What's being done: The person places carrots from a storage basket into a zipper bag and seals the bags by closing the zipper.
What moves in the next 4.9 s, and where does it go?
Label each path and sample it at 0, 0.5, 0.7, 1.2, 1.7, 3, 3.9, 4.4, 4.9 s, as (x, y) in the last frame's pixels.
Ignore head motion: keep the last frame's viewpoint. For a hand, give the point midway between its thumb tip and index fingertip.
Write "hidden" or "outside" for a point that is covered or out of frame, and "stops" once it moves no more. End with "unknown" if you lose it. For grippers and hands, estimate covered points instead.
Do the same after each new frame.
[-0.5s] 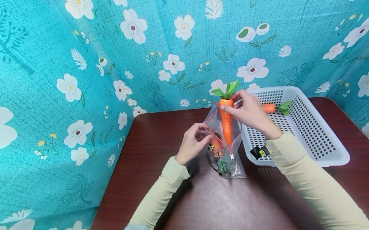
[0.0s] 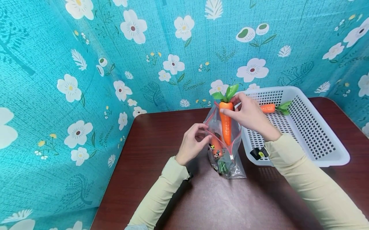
clear zipper bag with red seal and cartoon print: (224, 144) (224, 144) (223, 144) (222, 138) (222, 134) (222, 137) stops
orange toy carrot with green leaves: (227, 122) (220, 133) (219, 133) (219, 137) stops
left hand: (213, 133) (213, 133) (212, 133) (206, 129) (202, 125) (206, 128) (208, 132) stops
right hand: (231, 107) (229, 113) (232, 114) (240, 112) (246, 106) (242, 117) (238, 125) (239, 120) (241, 114)

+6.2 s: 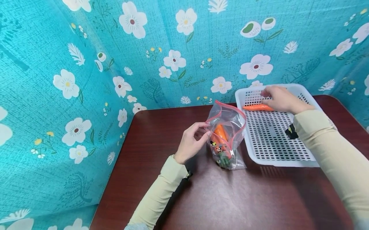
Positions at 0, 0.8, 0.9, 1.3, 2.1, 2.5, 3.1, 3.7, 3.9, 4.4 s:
orange toy carrot with green leaves: (261, 107) (260, 108) (260, 107) (259, 107) (259, 112) (258, 115) (259, 119) (260, 122) stops
right hand: (264, 98) (271, 108) (271, 108) (273, 110) (271, 112) (268, 115) (267, 123) (265, 125) stops

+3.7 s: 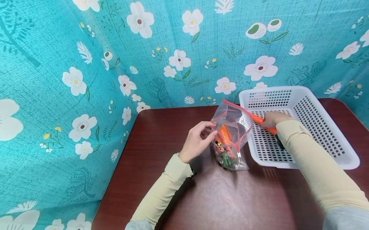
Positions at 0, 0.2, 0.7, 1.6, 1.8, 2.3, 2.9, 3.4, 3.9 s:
orange toy carrot with green leaves: (264, 123) (263, 124) (265, 124) (264, 117) (264, 116) (263, 111) (264, 105) (264, 95) (263, 86)
right hand: (269, 126) (268, 125) (267, 124) (264, 116) (265, 114) (265, 108) (265, 102) (266, 92) (264, 84)

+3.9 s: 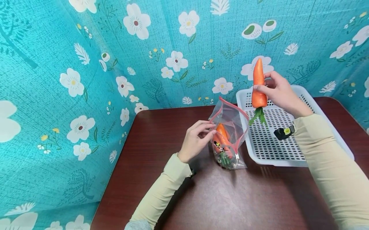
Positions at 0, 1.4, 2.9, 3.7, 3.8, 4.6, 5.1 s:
orange toy carrot with green leaves: (259, 85) (243, 81) (227, 101) (225, 114) (225, 114) (221, 128) (220, 129)
left hand: (218, 130) (218, 129) (216, 128) (217, 126) (217, 126) (216, 126) (214, 124)
right hand: (260, 84) (245, 81) (228, 100) (228, 110) (228, 112) (234, 111) (241, 103)

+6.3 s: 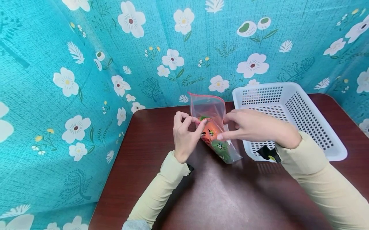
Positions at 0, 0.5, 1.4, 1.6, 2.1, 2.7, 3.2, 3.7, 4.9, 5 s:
clear zipper bag with red seal and cartoon print: (213, 128) (208, 134) (201, 133) (200, 132) (198, 130) (200, 130) stops
left hand: (205, 123) (205, 124) (198, 115) (195, 115) (200, 106) (217, 106) (224, 107) stops
right hand: (225, 133) (229, 125) (233, 116) (233, 114) (228, 112) (228, 111) (229, 112) stops

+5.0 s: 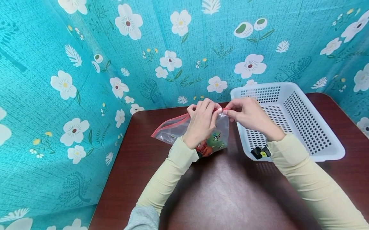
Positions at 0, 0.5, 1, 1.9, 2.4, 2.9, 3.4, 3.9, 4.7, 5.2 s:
left hand: (223, 110) (222, 110) (218, 109) (211, 108) (206, 107) (200, 107) (195, 108) (190, 108) (182, 109) (173, 110)
right hand: (228, 113) (230, 113) (231, 112) (235, 111) (237, 110) (239, 109) (241, 108) (242, 108) stops

